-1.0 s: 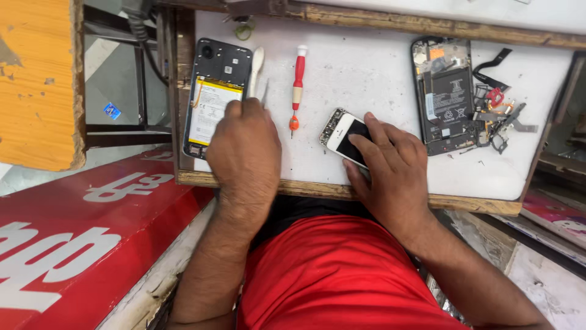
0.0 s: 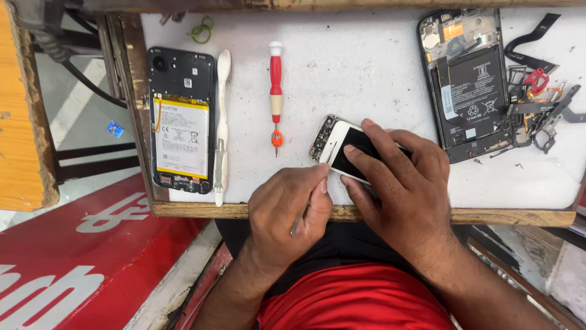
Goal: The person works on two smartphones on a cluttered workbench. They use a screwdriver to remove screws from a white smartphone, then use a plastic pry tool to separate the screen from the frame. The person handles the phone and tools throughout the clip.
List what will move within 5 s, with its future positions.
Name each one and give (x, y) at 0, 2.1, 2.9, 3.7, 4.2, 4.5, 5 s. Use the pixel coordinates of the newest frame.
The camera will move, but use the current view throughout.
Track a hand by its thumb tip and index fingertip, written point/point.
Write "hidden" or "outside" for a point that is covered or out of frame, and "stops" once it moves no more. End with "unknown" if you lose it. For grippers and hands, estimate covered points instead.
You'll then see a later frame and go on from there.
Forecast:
white smartphone: (353, 153) (352, 142) (355, 144) (355, 143) (360, 146) (361, 140) (362, 145)
silver metal tweezers: (301, 215) hidden (257, 105) stops
clear spray bottle: hidden outside (294, 179) (304, 166) (316, 111) hidden hidden
left hand: (323, 180)/(323, 164) outside (313, 203)/(307, 152) (319, 189)/(341, 132) (337, 141)/(296, 73) unknown
right hand: (346, 181)/(351, 151) (349, 168)/(351, 137) (349, 172)/(351, 141) (350, 171)/(354, 142) (351, 172)/(356, 140) (356, 164)/(362, 134) (358, 170)/(364, 142)

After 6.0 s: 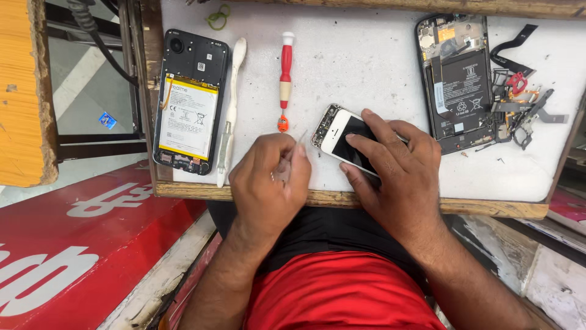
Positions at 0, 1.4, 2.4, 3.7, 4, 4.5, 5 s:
silver metal tweezers: (288, 159) (319, 185) (322, 180) (306, 176) (322, 191) (305, 181) (320, 197)
left hand: (299, 149)/(291, 148) (330, 160)/(328, 149) (331, 156)/(330, 145) (331, 148)/(334, 129) (336, 161)/(341, 135) (322, 158)/(322, 147) (335, 161)/(333, 148)

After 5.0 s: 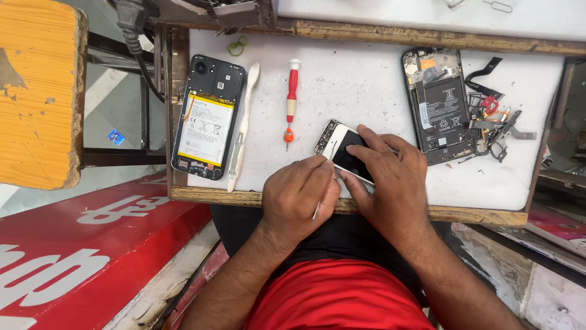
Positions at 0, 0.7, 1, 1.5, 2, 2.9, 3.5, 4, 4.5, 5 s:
white smartphone: (349, 152) (350, 151) (353, 150) (368, 131) (357, 145) (356, 163) (355, 158) (354, 162) (364, 170) (361, 170)
silver metal tweezers: (320, 204) (294, 183) (275, 114) stops
red screwdriver: (291, 103) (291, 103) (291, 103) (291, 103) (291, 103) (291, 103) (291, 103) (261, 98) (261, 104) (261, 104)
left hand: (334, 172)/(331, 159) (304, 152)/(304, 143) (257, 132)/(267, 100) (364, 180)/(345, 129) (339, 151)/(342, 117) (355, 199)/(355, 143) (353, 187)/(356, 145) (315, 149)/(306, 109) (362, 206)/(379, 158) (366, 204)/(388, 162)
right hand: (345, 176)/(352, 150) (345, 174)/(354, 148) (348, 172)/(355, 141) (356, 154)/(402, 108) (390, 142)/(373, 117) (378, 180)/(380, 126) (376, 181)/(380, 125) (374, 183)/(384, 124) (379, 194)/(385, 132) (377, 199)/(390, 137)

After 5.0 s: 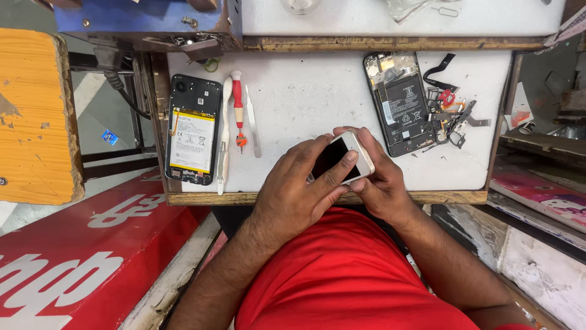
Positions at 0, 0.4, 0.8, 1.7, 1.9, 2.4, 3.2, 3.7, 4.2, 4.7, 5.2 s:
white smartphone: (338, 161) (343, 156) (344, 152) (347, 162) (347, 162) (361, 134) (331, 148) (337, 135) (347, 147) (346, 157) (329, 148)
left hand: (345, 190)/(359, 155) (350, 176)/(362, 146) (344, 167)/(354, 144) (338, 171)/(334, 157) (337, 172)/(335, 163) (338, 163)/(318, 144) (316, 153)/(321, 137) (307, 136)/(312, 125) (337, 164)/(333, 138) (335, 162)/(340, 150) (318, 163)/(315, 139)
right hand: (354, 186)/(362, 129) (360, 176)/(364, 122) (365, 148)/(367, 123) (358, 165)/(353, 157) (355, 168)/(353, 158) (386, 142)/(374, 138) (335, 153)/(334, 138) (340, 141)/(345, 113) (357, 149)/(355, 134) (351, 155)/(349, 143) (349, 158)/(348, 142)

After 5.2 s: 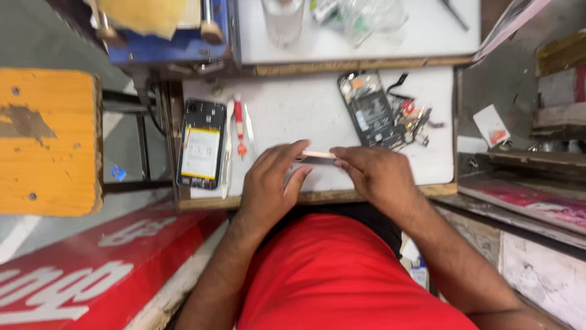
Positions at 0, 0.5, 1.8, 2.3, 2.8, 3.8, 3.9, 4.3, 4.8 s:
white smartphone: (317, 156) (322, 162) (336, 162) (331, 171) (339, 174) (339, 172) (339, 171) (336, 169) (328, 172)
silver metal tweezers: (250, 130) (250, 130) (250, 130) (250, 130) (250, 130) (270, 130) (278, 131) (290, 161) (303, 198)
left hand: (307, 168)/(303, 147) (311, 163)/(313, 156) (317, 176)/(311, 161) (329, 185)/(321, 158) (323, 182)/(327, 167) (267, 149)/(261, 149) (270, 156)/(265, 155) (290, 163)/(287, 157) (327, 185)/(322, 177)
right hand: (335, 164)/(333, 150) (331, 164)/(327, 153) (368, 148)/(357, 146) (345, 165)/(330, 165) (344, 180)/(333, 162) (339, 179)/(335, 169) (337, 178)/(336, 167) (336, 174)/(334, 164) (330, 175)/(323, 164)

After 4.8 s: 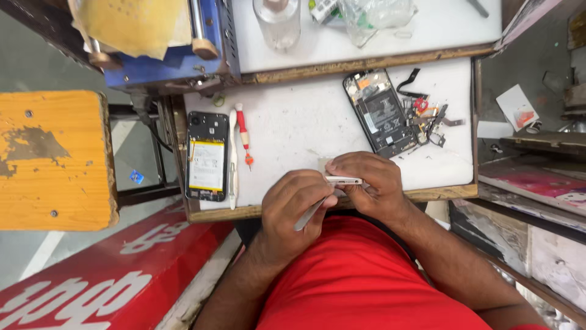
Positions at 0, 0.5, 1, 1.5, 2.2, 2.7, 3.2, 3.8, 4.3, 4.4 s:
white smartphone: (339, 176) (340, 178) (344, 176) (344, 174) (344, 170) (349, 168) (353, 165) stops
silver metal tweezers: (311, 212) (330, 215) (346, 209) (348, 202) (318, 194) (306, 169) (316, 165) (314, 162) (319, 161) (315, 166)
left hand: (337, 193)/(331, 186) (344, 198)/(338, 192) (343, 191)/(342, 187) (339, 182)/(338, 179) (336, 177)/(337, 174) (337, 167)/(339, 162) (337, 166)/(343, 162) (341, 162)/(344, 158) (339, 163)/(342, 156) (337, 163)/(337, 159)
right hand: (341, 179)/(333, 168) (338, 182)/(333, 171) (336, 188)/(335, 167) (332, 175)/(330, 162) (338, 174)/(333, 159) (341, 167)/(338, 157) stops

